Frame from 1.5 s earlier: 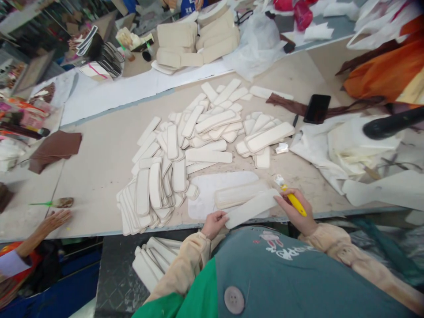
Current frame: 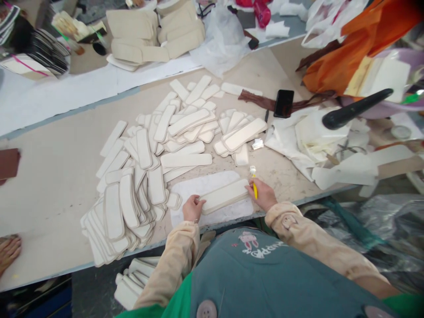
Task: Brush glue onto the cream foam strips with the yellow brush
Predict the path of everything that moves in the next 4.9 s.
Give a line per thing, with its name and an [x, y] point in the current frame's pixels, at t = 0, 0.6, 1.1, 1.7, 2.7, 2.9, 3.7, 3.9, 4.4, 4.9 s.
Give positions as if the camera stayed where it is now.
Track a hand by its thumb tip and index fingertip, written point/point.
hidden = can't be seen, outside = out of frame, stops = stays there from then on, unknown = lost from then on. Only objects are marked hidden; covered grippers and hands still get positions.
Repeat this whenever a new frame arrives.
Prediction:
yellow glue brush: [254, 185] [221, 202] [253, 184] [244, 191] [247, 190] [256, 187] [239, 184] [237, 185] [232, 183] [235, 173]
cream foam strip: [225, 195] [224, 195] [226, 194] [225, 200] [224, 193] [213, 188] [197, 186] [195, 186] [194, 183] [197, 172]
beige rounded fabric panel: [225, 198] [225, 198] [226, 197] [225, 202] [224, 198] [213, 192] [196, 190] [194, 189] [193, 186] [196, 174]
left hand: [203, 200]/[200, 198] [203, 200]/[199, 198] [203, 201]/[199, 198] [214, 194]/[209, 188] [205, 182]/[202, 178] [181, 176]/[177, 172] [161, 181]/[164, 174] [160, 179]/[163, 172] [158, 174]/[162, 166] [154, 167]/[156, 166]
right hand: [248, 187]/[250, 185] [220, 212]/[217, 205] [247, 192]/[246, 183] [236, 200]/[236, 193] [231, 198]/[237, 190] [240, 196]/[247, 188] [226, 193]/[232, 183] [222, 195]/[228, 186] [219, 193]/[225, 186] [221, 176]/[230, 172]

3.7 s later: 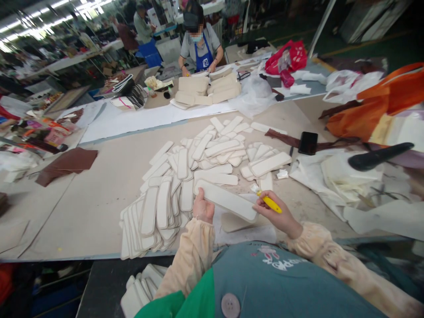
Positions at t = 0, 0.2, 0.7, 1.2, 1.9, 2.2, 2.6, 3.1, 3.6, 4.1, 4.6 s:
yellow glue brush: [268, 201] [267, 201] [262, 199] [264, 192] [252, 144] [249, 133] [371, 197] [386, 198] [389, 198] [382, 198] [329, 207]
cream foam strip: [227, 200] [225, 199] [224, 197] [228, 187] [225, 159] [220, 149] stops
beige rounded fabric panel: [227, 201] [225, 201] [224, 198] [228, 189] [225, 160] [219, 150] [223, 151] stops
left hand: [201, 188]/[203, 184] [200, 186]/[202, 182] [199, 182]/[202, 177] [200, 176]/[200, 176] [205, 157]/[203, 160] [207, 149]/[203, 150] [231, 209]/[230, 200] [228, 228]/[229, 211] [229, 227]/[228, 212] [228, 229]/[226, 212] [229, 235]/[226, 213]
right hand: [256, 207]/[261, 200] [253, 207]/[258, 202] [250, 205]/[255, 201] [251, 193]/[259, 191] [245, 147]/[250, 145] [242, 134]/[246, 133] [361, 187]/[357, 190] [373, 191]/[371, 195] [375, 192]/[370, 195] [376, 198]/[371, 197] unknown

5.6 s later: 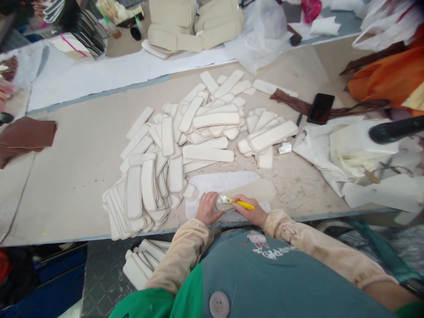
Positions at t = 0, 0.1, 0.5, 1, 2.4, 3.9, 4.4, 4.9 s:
yellow glue brush: [238, 203] [246, 201] [285, 192] [247, 204] [292, 197] [271, 204] [290, 199] [311, 202]
left hand: [224, 213]/[220, 194] [224, 212]/[220, 194] [224, 211]/[220, 194] [225, 211]/[220, 194] [224, 210]/[221, 193] [224, 211]/[220, 194] [224, 212]/[220, 194] [209, 167]/[212, 157]
right hand: [236, 205]/[234, 205] [242, 203]/[240, 203] [277, 192]/[276, 192] [242, 204]/[241, 205] [284, 196]/[283, 195] [267, 204]/[264, 203] [286, 199]/[284, 196] [299, 205]/[299, 197]

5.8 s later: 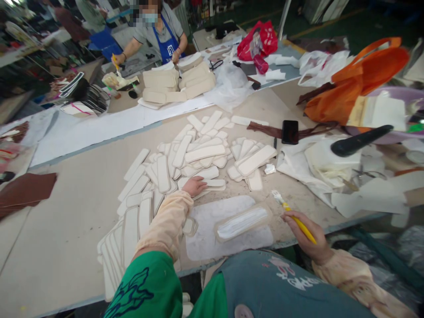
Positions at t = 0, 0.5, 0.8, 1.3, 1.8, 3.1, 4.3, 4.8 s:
yellow glue brush: [297, 221] [293, 204] [292, 221] [277, 213] [273, 214] [251, 228] [280, 209] [289, 206]
cream foam strip: [204, 184] [240, 210] [261, 236] [246, 225] [243, 225] [244, 224] [260, 227] [261, 221]
beige rounded fabric panel: [243, 223] [243, 223] [243, 223] [243, 223] [243, 223] [243, 223] [249, 226] [242, 213]
left hand: [206, 187]/[207, 185] [233, 208]/[232, 209] [251, 248]/[247, 250] [219, 235]/[214, 232] [217, 232]/[211, 226] [217, 231]/[214, 230] [237, 219]/[230, 218] [205, 201]/[204, 198]
right hand: [287, 223]/[285, 215] [283, 220]/[288, 211] [279, 226]/[286, 223] [271, 218]/[274, 216] [268, 219]/[270, 218] [254, 236]/[250, 233] [271, 223]/[275, 210] [276, 210]/[281, 204]

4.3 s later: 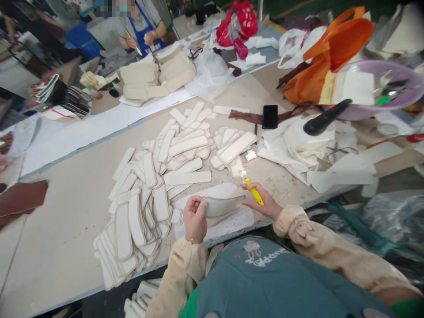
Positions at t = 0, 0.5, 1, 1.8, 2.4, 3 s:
yellow glue brush: [253, 190] [255, 185] [256, 182] [255, 181] [255, 180] hidden
cream foam strip: [222, 206] [208, 193] [208, 196] [211, 198] stops
beige rounded fabric panel: [222, 208] [207, 196] [208, 198] [211, 201] stops
left hand: [207, 202]/[202, 202] [169, 187]/[168, 185] [172, 198]/[173, 195] [179, 209]/[178, 198] [185, 210]/[178, 196] [183, 212]/[177, 199]
right hand: [245, 204]/[249, 191] [242, 190]/[249, 184] [241, 187]/[250, 181] stops

